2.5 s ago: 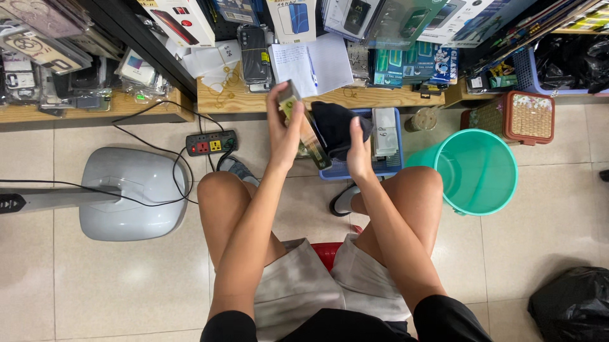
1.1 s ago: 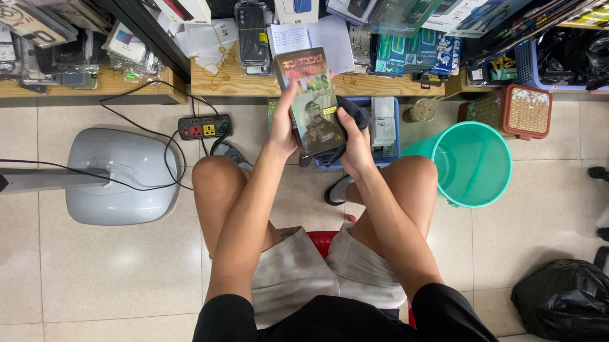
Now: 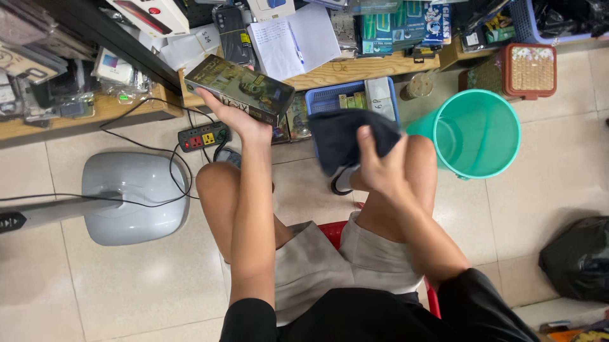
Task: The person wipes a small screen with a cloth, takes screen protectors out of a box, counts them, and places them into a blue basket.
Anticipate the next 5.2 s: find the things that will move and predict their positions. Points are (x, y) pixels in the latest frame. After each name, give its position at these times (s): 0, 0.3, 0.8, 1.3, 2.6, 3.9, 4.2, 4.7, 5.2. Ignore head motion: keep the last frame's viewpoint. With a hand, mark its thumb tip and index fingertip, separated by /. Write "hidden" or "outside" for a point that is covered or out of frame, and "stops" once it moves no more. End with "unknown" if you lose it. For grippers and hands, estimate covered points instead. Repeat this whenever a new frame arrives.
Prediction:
black cloth: (347, 136) (487, 135) (493, 145) (496, 132) (491, 133) (438, 140) stops
printed screen protector box: (240, 89) (248, 93) (260, 98) (256, 97) (266, 101) (301, 104) (301, 104) (298, 105) (307, 107)
left hand: (197, 78)/(218, 65) (211, 80)/(230, 63) (232, 78)/(231, 71) (233, 83)/(220, 88) (256, 78)/(231, 75) (313, 121)/(300, 83) (302, 125)/(296, 85) (311, 123)/(294, 79) (305, 121)/(308, 87)
right hand: (356, 117)/(358, 132) (500, 107)/(502, 116) (500, 133)/(505, 143) (521, 118)/(536, 128) (518, 123)/(525, 116) (307, 116)/(320, 100) (306, 118)/(318, 103) (315, 118)/(315, 105) (308, 115)/(317, 97)

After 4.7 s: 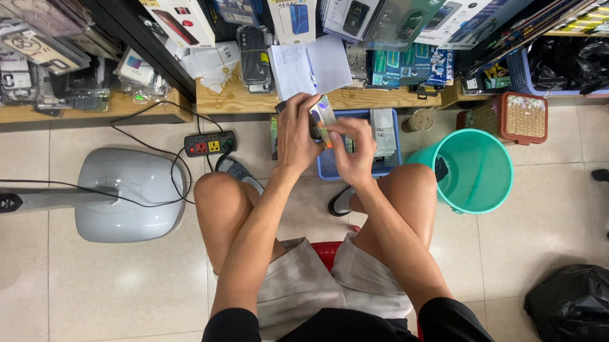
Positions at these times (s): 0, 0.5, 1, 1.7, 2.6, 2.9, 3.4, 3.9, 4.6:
printed screen protector box: (318, 119) (325, 122) (314, 112) (326, 122) (342, 122) (343, 119) (335, 115) (339, 99) (273, 79)
stack of white screen protector sleeves: hidden hidden (316, 112) (332, 120) hidden hidden hidden hidden (335, 115)
left hand: (326, 137)/(318, 95) (321, 134)/(331, 103) (332, 126)/(303, 77) (348, 153)/(326, 91) (355, 150)/(327, 93) (334, 132)/(313, 103) (326, 117)/(298, 92) (336, 131)/(319, 94) (261, 104)/(253, 85)
right hand: (334, 131)/(336, 120) (325, 129)/(335, 114) (337, 130)/(331, 137) (359, 121)/(343, 134) (361, 114)/(369, 104) (393, 100)/(377, 106) (370, 109)/(366, 98) (374, 105)/(353, 101) (360, 109)/(353, 112)

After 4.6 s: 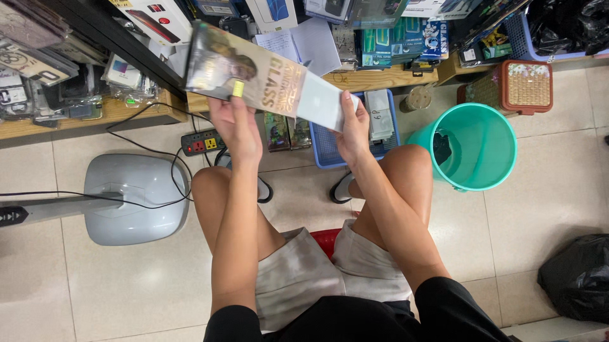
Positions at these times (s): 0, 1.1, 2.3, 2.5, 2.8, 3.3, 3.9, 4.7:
printed screen protector box: (245, 71) (259, 96) (322, 151) (319, 141) (323, 133) (342, 140) (342, 140) hidden
stack of white screen protector sleeves: (322, 102) (355, 79) (406, 60) (406, 59) (392, 55) (334, 110) (315, 124) (298, 109)
left hand: (236, 98)/(229, 78) (225, 88)/(249, 88) (310, 142)/(310, 145) (309, 135)/(305, 134) (311, 117)/(303, 112) (281, 66)/(314, 76) (326, 129)/(330, 124) (320, 125)/(303, 80)
right hand: (346, 94)/(340, 97) (388, 79)/(374, 90) (435, 64)/(408, 75) (432, 62)/(409, 74) (422, 56)/(400, 68) (353, 85)/(360, 78) (344, 90)/(343, 76) (327, 104)/(295, 110)

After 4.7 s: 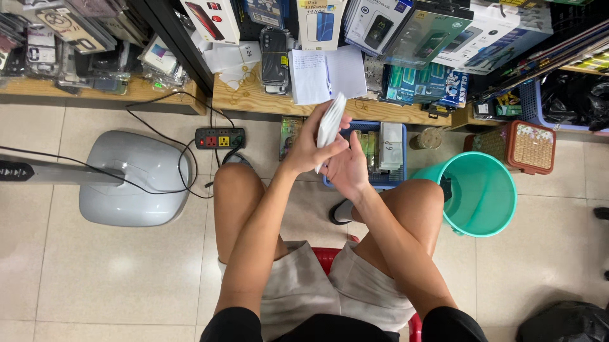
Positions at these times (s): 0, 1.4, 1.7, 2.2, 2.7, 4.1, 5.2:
stack of white screen protector sleeves: (330, 128) (335, 113) (336, 111) (341, 106) (342, 105) (327, 117) (311, 118)
left hand: (349, 147)/(340, 103) (329, 111)/(331, 114) (334, 117)/(329, 116) (323, 104)/(326, 108) (309, 101)/(322, 109) (353, 134)/(310, 98) (336, 127)/(292, 102)
right hand: (354, 128)/(322, 129) (335, 145)/(332, 150) (336, 139)/(334, 144) (343, 135)/(336, 140) (350, 134)/(342, 139) (330, 143)/(343, 144) (326, 145)/(333, 147)

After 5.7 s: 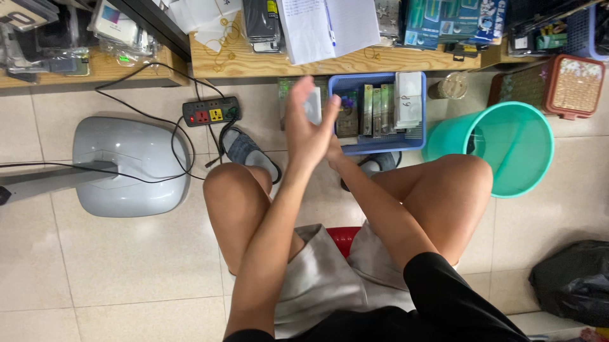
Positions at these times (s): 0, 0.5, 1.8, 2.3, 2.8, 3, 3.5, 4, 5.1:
stack of white screen protector sleeves: (313, 105) (307, 94) hidden hidden (333, 113) (333, 113) (333, 113) (333, 113) hidden
single white sleeve: hidden hidden (331, 114) (341, 117) (358, 148) (358, 151) (353, 151) (356, 154) (338, 94)
black screen protector with gorilla print: hidden hidden hidden (329, 67) (379, 101) (389, 100) (400, 101) (407, 102) (366, 128)
left hand: (337, 95)/(307, 74) (385, 151)/(379, 126) (346, 83)/(342, 83) (368, 101)/(364, 109) (382, 139)/(373, 142) (380, 145)/(371, 148) (373, 143)/(363, 147) (376, 148)/(374, 143) (332, 87)/(341, 97)
right hand: (310, 124)/(308, 128) (289, 123)/(290, 126) (357, 146)/(356, 134) (346, 149)/(362, 141) (393, 89)/(380, 91) (407, 82)/(400, 92) (423, 81)/(411, 88) (446, 88)/(413, 67) (394, 113)/(355, 112)

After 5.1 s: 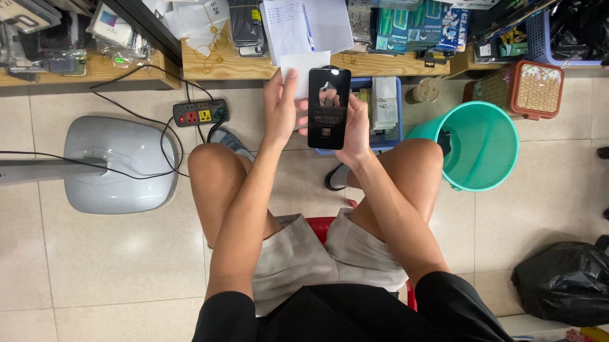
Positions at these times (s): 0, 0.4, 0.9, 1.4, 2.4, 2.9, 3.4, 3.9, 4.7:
single white sleeve: (302, 76) (303, 69) (301, 63) (289, 62) (290, 63) (290, 63) (288, 62) (306, 93) (286, 89)
black screen protector with gorilla print: (328, 108) (323, 111) (321, 105) (314, 99) (315, 100) (316, 100) (315, 100) (326, 86) (309, 90)
left hand: (296, 69)/(304, 79) (301, 74)/(302, 90) (303, 74)/(302, 90) (291, 68)/(296, 81) (293, 71)/(299, 83) (293, 71)/(299, 84) (292, 70)/(297, 85) (303, 79)/(304, 98) (294, 71)/(298, 74)
right hand: (352, 94)/(319, 94) (346, 96)/(315, 98) (346, 91)/(302, 103) (333, 98)/(297, 99) (334, 100)/(300, 104) (333, 99)/(298, 103) (333, 99)/(297, 103) (319, 100)/(342, 78) (331, 106)/(330, 85)

